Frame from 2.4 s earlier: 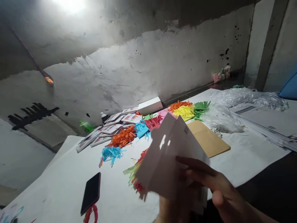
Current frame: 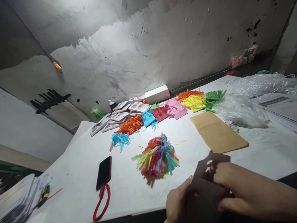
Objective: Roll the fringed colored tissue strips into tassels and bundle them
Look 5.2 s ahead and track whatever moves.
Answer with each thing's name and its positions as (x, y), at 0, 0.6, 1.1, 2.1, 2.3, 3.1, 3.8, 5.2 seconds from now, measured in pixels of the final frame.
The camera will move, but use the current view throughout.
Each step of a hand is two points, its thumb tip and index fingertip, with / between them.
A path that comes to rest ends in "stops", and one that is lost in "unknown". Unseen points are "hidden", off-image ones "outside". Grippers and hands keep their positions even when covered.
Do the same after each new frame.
white cardboard packaging sleeve: (208, 195) (218, 191) (210, 191) (210, 191) (209, 190) (205, 183) (206, 184) (212, 182)
left hand: (191, 194)/(190, 179) (209, 214)/(208, 184) (190, 190)/(189, 179) (186, 187)/(186, 171) (182, 178)/(184, 168) (175, 173)/(175, 174) (177, 173)/(174, 174) (183, 175)/(186, 177)
right hand: (222, 200)/(217, 202) (223, 204)/(223, 214) (219, 186)/(217, 186) unknown

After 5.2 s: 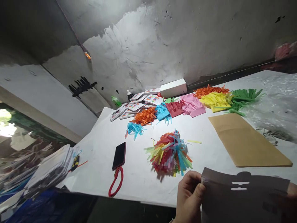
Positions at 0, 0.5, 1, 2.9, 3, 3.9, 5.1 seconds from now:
white cardboard packaging sleeve: (242, 203) (240, 206) (240, 209) (242, 222) outside (233, 206) (230, 206)
left hand: (202, 184)/(203, 185) (202, 190)/(204, 193) (204, 189)/(209, 196) (203, 204)/(206, 200) (203, 207)/(207, 207) (197, 184)/(206, 186) (213, 172)/(220, 163)

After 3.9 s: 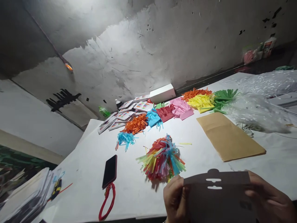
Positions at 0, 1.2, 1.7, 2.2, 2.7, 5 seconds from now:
white cardboard packaging sleeve: (219, 201) (216, 202) (213, 195) (210, 195) (210, 192) (192, 205)
left hand: (186, 187)/(195, 186) (200, 171)/(204, 161) (202, 165)/(203, 154) (203, 162)/(204, 154) (203, 161)/(205, 153) unknown
right hand: (233, 188)/(237, 179) (217, 166)/(209, 165) (216, 166)/(215, 163) (216, 161)/(214, 160) (219, 161)/(217, 162) outside

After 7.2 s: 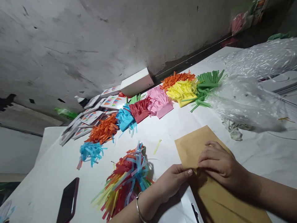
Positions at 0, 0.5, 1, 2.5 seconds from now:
white cardboard packaging sleeve: (181, 209) (181, 212) outside outside
tan paper sheet: (218, 183) (216, 183) (222, 201) (208, 204)
left hand: (198, 172)/(203, 172) (195, 167)/(200, 167) (197, 172)/(203, 170) (166, 190)/(170, 179)
right hand: (204, 164)/(199, 170) (210, 172)/(207, 179) (204, 169)/(198, 170) (176, 221)/outside

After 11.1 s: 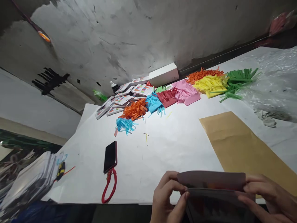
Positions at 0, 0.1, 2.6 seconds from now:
white cardboard packaging sleeve: (214, 201) (215, 201) (202, 195)
left hand: (185, 189)/(185, 190) (186, 187)/(183, 179) (214, 198)/(189, 159)

